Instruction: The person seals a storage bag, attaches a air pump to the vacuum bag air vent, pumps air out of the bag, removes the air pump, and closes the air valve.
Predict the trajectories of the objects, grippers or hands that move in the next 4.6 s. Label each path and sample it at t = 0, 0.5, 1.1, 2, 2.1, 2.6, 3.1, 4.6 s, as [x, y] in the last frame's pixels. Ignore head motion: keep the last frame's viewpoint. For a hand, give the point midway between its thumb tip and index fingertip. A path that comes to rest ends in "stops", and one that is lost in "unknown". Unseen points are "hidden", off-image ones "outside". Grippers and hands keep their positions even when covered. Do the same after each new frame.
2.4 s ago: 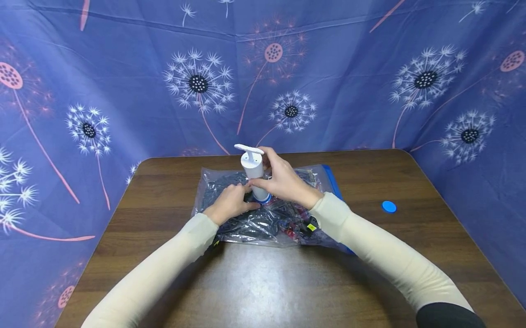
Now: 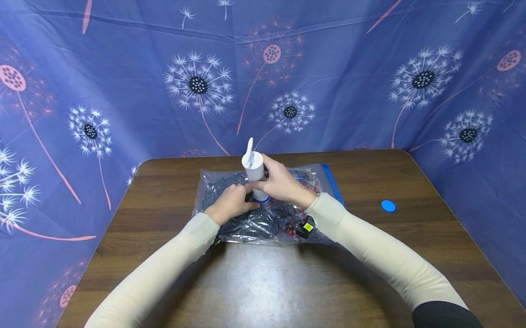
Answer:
white hand air pump: [256, 177] [256, 177] [256, 179] [251, 178] [253, 171] [280, 149] [345, 138] [354, 182]
right hand: [254, 170] [255, 171] [254, 170] [252, 176] [254, 170] [286, 144] [351, 126] [378, 182]

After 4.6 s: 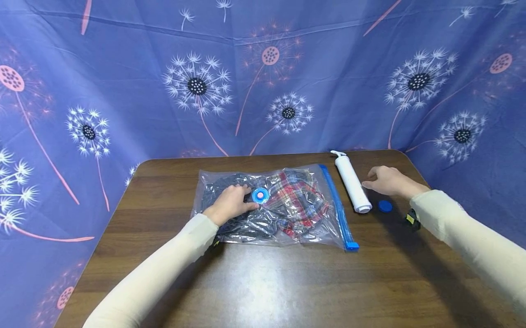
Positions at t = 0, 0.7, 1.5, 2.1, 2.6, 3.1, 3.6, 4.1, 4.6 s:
blue round valve cap: [385, 206] [383, 205] [339, 178] [263, 195] [256, 195] stops
left hand: [259, 198] [259, 198] [240, 208] stops
right hand: [375, 182] [387, 207] [341, 178] [267, 196] [260, 198] [260, 198] [264, 201] [261, 198] [258, 197]

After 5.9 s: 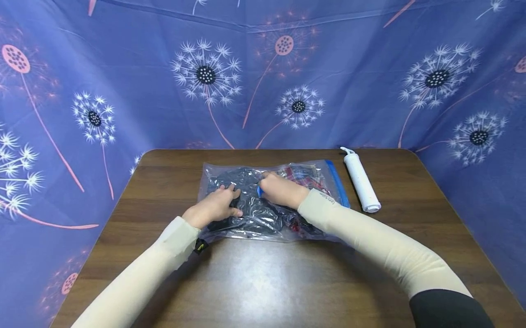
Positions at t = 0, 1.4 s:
blue round valve cap: [261, 190] [268, 178]
clear vacuum bag with clothes: [276, 201] [273, 189]
right hand: [268, 195] [314, 203]

